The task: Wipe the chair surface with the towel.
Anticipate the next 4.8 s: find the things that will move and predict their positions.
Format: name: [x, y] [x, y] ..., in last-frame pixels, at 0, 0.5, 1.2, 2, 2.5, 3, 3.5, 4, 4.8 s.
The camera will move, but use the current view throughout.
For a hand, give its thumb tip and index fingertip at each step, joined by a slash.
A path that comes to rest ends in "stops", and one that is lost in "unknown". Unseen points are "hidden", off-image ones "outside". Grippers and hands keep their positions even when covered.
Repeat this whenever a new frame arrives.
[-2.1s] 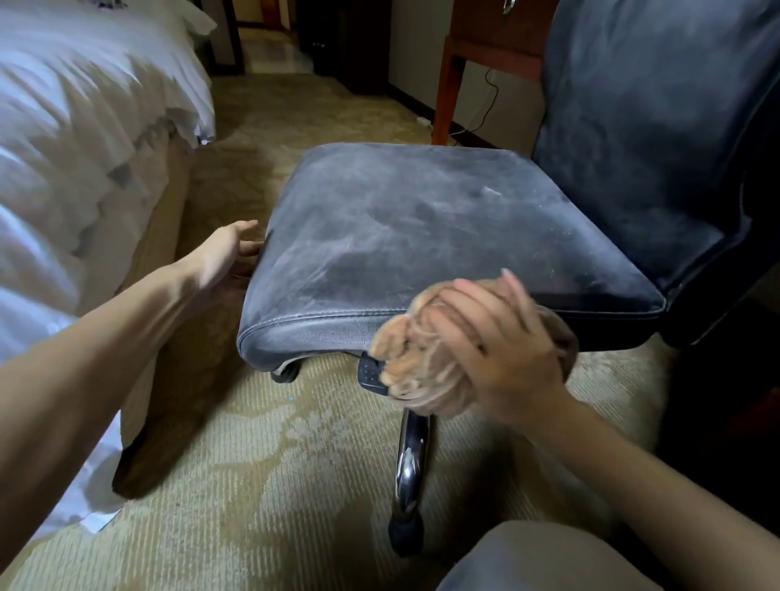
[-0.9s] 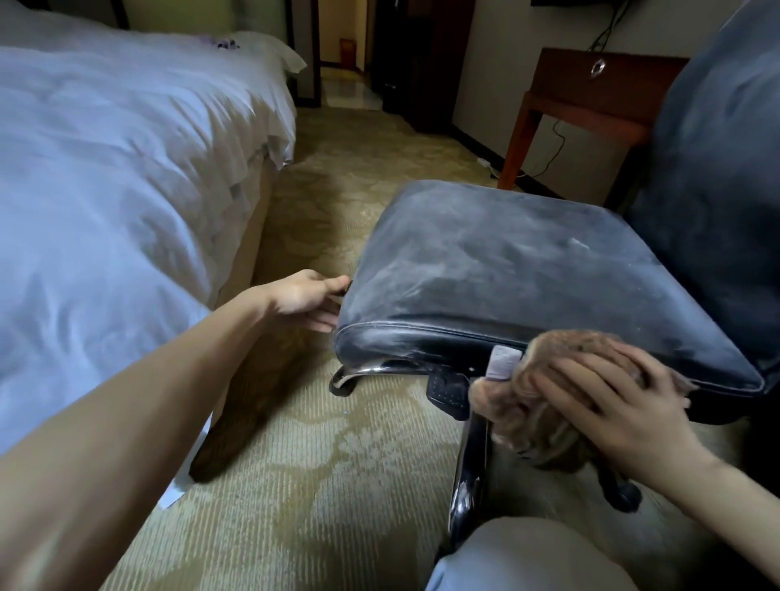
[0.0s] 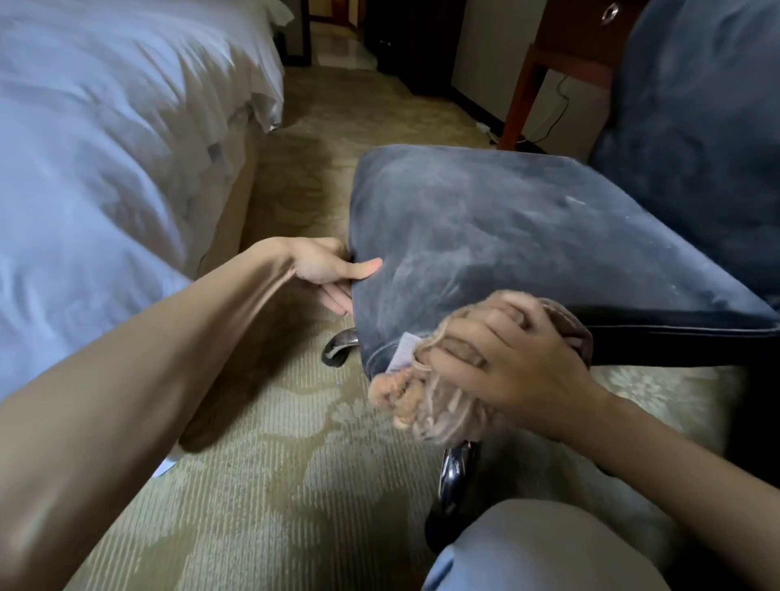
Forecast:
tan towel: [469, 366] [351, 373] [372, 370] [315, 364] [330, 334] [481, 329] [667, 393] [736, 337] [652, 320]
black leather swivel chair: [518, 250] [521, 239] [501, 247] [502, 237] [505, 238] [521, 235] [508, 240] stops
left hand: [385, 262]/[372, 290] [364, 265]/[354, 295] [361, 252]/[351, 281] [353, 242]/[341, 272] [351, 249]/[335, 280] [399, 198]/[385, 202] [520, 221]/[494, 200] [512, 233]/[496, 212] [498, 225]/[490, 222]
right hand: [458, 339]/[441, 339] [308, 374]/[300, 386] [348, 379]/[339, 387] [288, 369]/[287, 378] [317, 343]/[301, 344] [487, 322]/[473, 299] [677, 388]/[674, 355] [746, 331]/[754, 298] [647, 315]/[663, 304]

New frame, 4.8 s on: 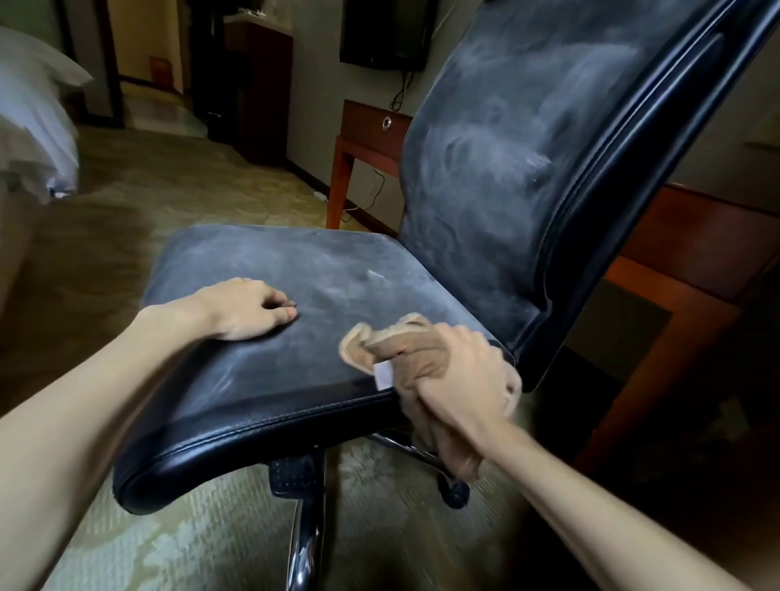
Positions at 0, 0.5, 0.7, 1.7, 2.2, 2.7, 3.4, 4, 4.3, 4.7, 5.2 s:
tan towel: [427, 375] [443, 349] [458, 359] [316, 376] [363, 275] [418, 358] [455, 326] [460, 326] [355, 334] [411, 301] [454, 317]
left hand: [297, 307]/[294, 302] [285, 301]/[280, 296] [260, 278]/[268, 299] [227, 317]/[218, 280] [243, 299]/[239, 277] [263, 288]/[258, 265] [280, 287]/[275, 259] [266, 314]/[264, 296] [265, 311]/[272, 297] [257, 310]/[264, 295] [265, 317]/[271, 299]
right hand: [422, 372]/[432, 360] [453, 335]/[448, 299] [452, 350]/[452, 317] [284, 384]/[303, 362] [383, 256]/[376, 251] [443, 384]/[418, 279] [467, 363]/[466, 311] [451, 333]/[462, 319] [345, 349]/[350, 314] [411, 320]/[405, 269] [444, 314]/[450, 306]

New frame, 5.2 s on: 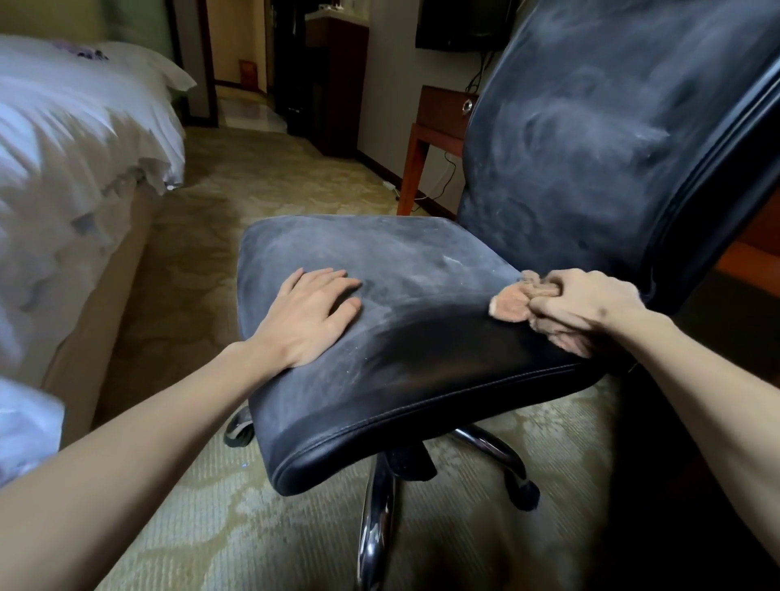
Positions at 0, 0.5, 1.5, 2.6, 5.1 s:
tan towel: [542, 310] [526, 295] [575, 289] [613, 325] [613, 201]
black leather swivel chair: [402, 310] [386, 308] [367, 302] [358, 299] hidden
left hand: [355, 298]/[357, 282] [458, 301]/[436, 271] [515, 407]/[489, 375] [504, 370]/[485, 367] unknown
right hand: [533, 306]/[538, 298] [532, 307]/[509, 256] [543, 295]/[547, 294] [550, 357]/[551, 343] [611, 216]/[595, 189]

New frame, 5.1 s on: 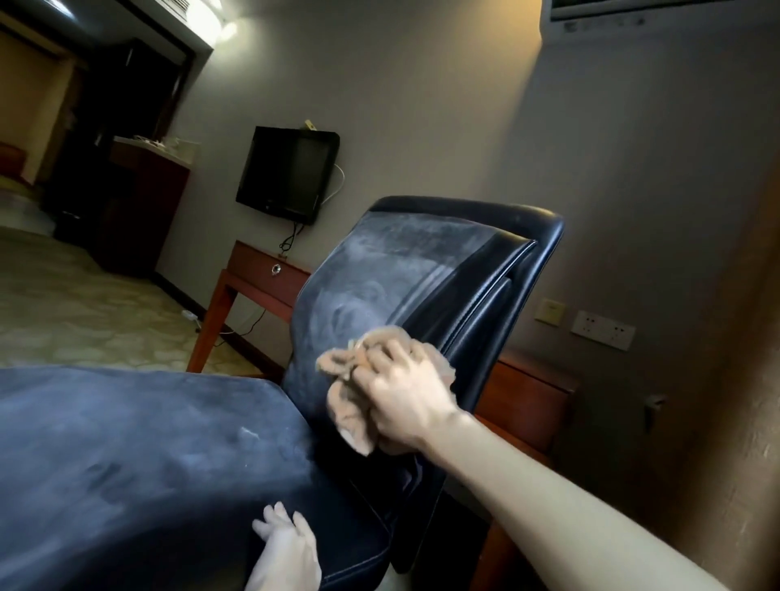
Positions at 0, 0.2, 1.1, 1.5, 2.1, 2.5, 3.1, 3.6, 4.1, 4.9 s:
tan towel: [375, 388] [432, 301] [376, 436] [440, 328] [434, 364] [414, 382] [415, 390] [414, 384] [486, 289] [378, 360]
black leather swivel chair: hidden [162, 481] [135, 579] outside [100, 558] stops
right hand: [375, 401]/[364, 376] [421, 319]/[416, 294] [366, 431]/[378, 411] [439, 323]/[444, 290] [425, 368]/[428, 330] [409, 367]/[400, 344] [392, 385]/[391, 356] [399, 376]/[390, 355] [463, 275]/[473, 255] [359, 346]/[349, 324]

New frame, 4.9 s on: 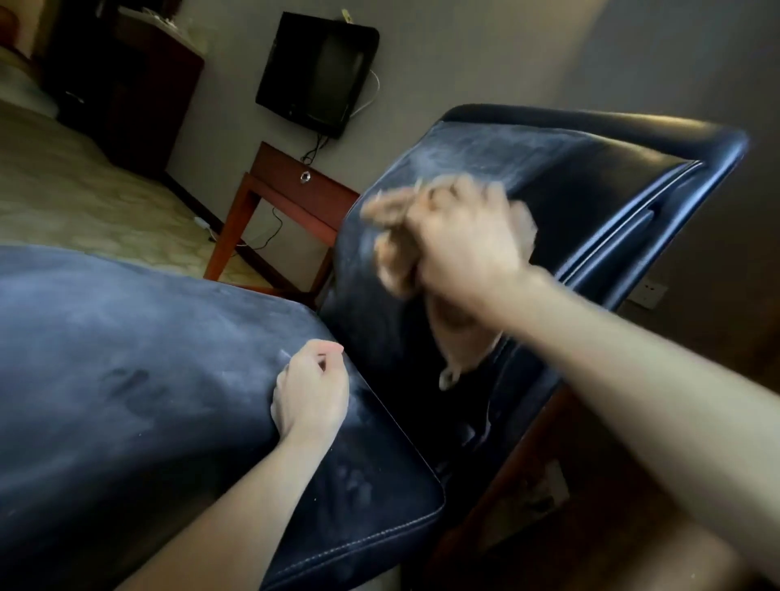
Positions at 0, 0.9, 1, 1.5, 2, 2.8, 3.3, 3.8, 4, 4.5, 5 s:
tan towel: [441, 268] [414, 345] [415, 393] [487, 155] [498, 212] [448, 249] [439, 295] [405, 367] [426, 401] [569, 186] [611, 177]
left hand: [319, 356]/[339, 343] [314, 342]/[335, 338] [309, 341]/[329, 338] [327, 332]/[348, 325] [334, 331]/[349, 327] [310, 321]/[325, 326] [307, 317]/[321, 321] [305, 318]/[316, 325] [307, 317]/[318, 322] [331, 315]/[336, 325] [325, 318]/[337, 325]
right hand: [425, 250]/[414, 226] [398, 335]/[409, 323] [411, 385]/[435, 377] [486, 154]/[480, 131] [481, 198]/[465, 181] [432, 241]/[422, 220] [423, 281]/[424, 255] [369, 381]/[372, 368] [404, 398]/[404, 393] [570, 166]/[560, 143] [615, 143]/[619, 121]

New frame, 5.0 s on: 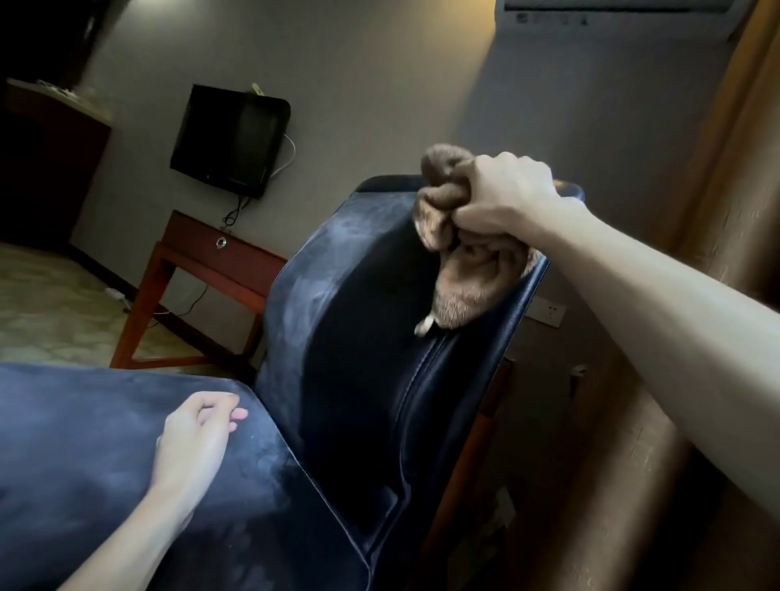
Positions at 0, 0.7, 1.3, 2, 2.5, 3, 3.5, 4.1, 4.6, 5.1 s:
tan towel: [469, 238] [391, 312] [318, 414] [327, 462] [284, 471] [279, 452] [152, 510] [257, 480] outside [272, 496]
black leather swivel chair: [122, 487] [122, 487] [122, 487] [122, 487] [122, 487] [82, 563] [76, 565] [84, 555] [105, 537] [81, 556]
left hand: [226, 398]/[241, 402] [254, 375]/[269, 375] [227, 383]/[239, 390] [197, 381]/[216, 383] [191, 359]/[211, 358] outside outside outside outside outside
right hand: [465, 212]/[467, 193] [369, 303]/[367, 287] [297, 442]/[308, 433] [284, 443]/[270, 448] [262, 450]/[268, 420] [266, 426]/[260, 409] [133, 481]/[108, 461] [247, 468]/[244, 440] outside [264, 482]/[260, 436]

